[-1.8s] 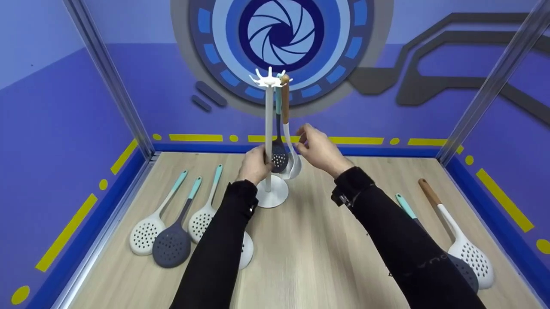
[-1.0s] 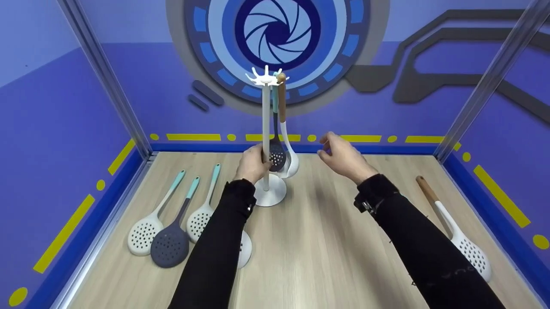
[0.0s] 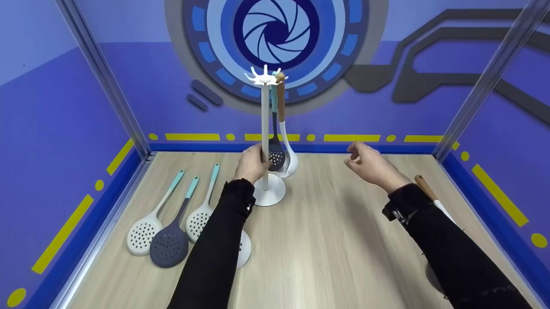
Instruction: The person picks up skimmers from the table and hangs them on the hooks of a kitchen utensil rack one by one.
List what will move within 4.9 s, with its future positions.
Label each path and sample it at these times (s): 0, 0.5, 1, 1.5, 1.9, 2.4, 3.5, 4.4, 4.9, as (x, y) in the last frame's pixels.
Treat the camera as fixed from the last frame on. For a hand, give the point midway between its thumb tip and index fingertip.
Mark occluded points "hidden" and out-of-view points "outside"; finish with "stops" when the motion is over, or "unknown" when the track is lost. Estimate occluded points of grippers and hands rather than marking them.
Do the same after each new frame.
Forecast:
dark gray skimmer with teal handle: (432, 275) (432, 275) (432, 275) (432, 275) (432, 275) (432, 275) (432, 275) (425, 235) (428, 235)
right hand: (348, 159) (364, 161) (379, 173) (389, 186) (397, 193) (408, 202) (416, 217) (419, 233) (421, 233)

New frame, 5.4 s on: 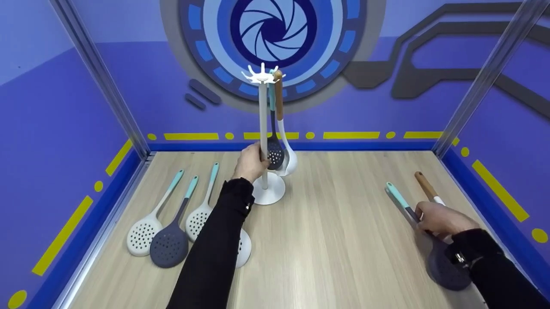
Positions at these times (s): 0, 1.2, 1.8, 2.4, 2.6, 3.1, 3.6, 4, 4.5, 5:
dark gray skimmer with teal handle: (425, 232) (415, 213) (398, 195) (386, 181) (381, 177) (377, 171) (368, 167) (364, 163) (357, 156) (352, 149)
right hand: (419, 227) (407, 208) (390, 192) (378, 180) (374, 177) (371, 170) (363, 168) (359, 163) (353, 156) (350, 149)

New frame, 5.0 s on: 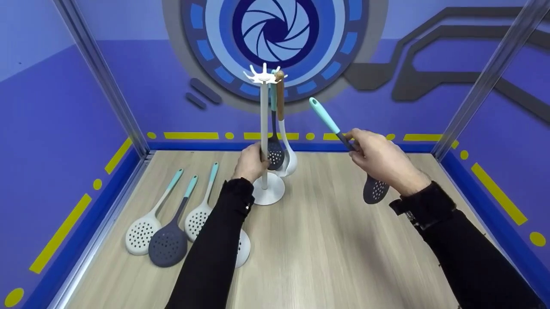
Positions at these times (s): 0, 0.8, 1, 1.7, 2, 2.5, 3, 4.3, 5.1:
dark gray skimmer with teal handle: (353, 150) (347, 139) (345, 137) (336, 131) (333, 130) (329, 130) (325, 131) (311, 135) (305, 136)
right hand: (351, 150) (343, 140) (342, 138) (332, 133) (328, 132) (325, 131) (323, 132) (311, 138) (304, 140)

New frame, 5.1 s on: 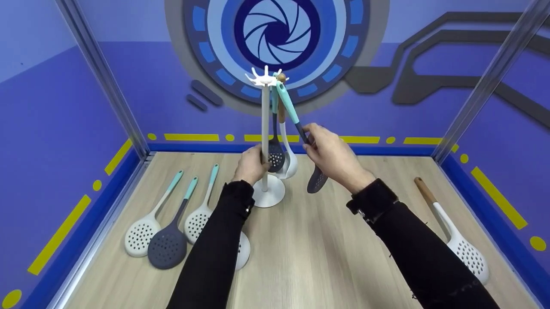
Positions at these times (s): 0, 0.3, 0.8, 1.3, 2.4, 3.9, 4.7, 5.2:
dark gray skimmer with teal handle: (306, 139) (302, 139) (297, 140) (292, 140) (285, 139) (284, 140) (284, 140) (295, 145)
right hand: (304, 143) (302, 144) (298, 144) (294, 145) (287, 147) (314, 153) (344, 164) (362, 174)

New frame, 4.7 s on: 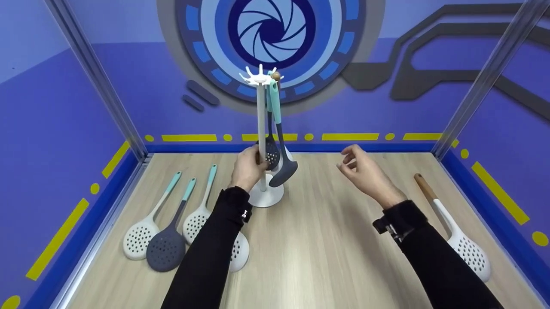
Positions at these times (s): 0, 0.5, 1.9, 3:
white utensil rack with hooks: (261, 138) (272, 140) (304, 153) (301, 153)
dark gray skimmer with teal handle: (281, 139) (292, 144) (329, 159) (324, 152)
left hand: (268, 162) (276, 163) (308, 178) (305, 177)
right hand: (342, 163) (361, 172) (363, 177) (384, 184)

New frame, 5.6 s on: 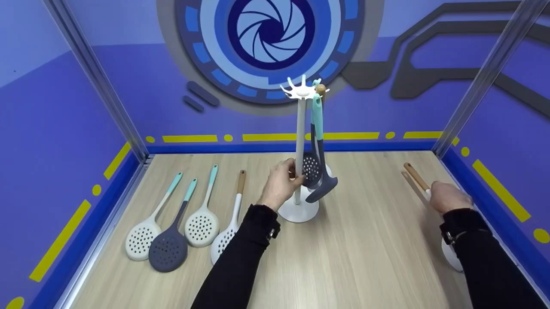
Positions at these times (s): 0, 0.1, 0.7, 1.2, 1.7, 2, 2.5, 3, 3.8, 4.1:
white skimmer with wooden handle: hidden (441, 208) (434, 196) (428, 186) (421, 180) (418, 175) (411, 171) (402, 164) (391, 156) (386, 153)

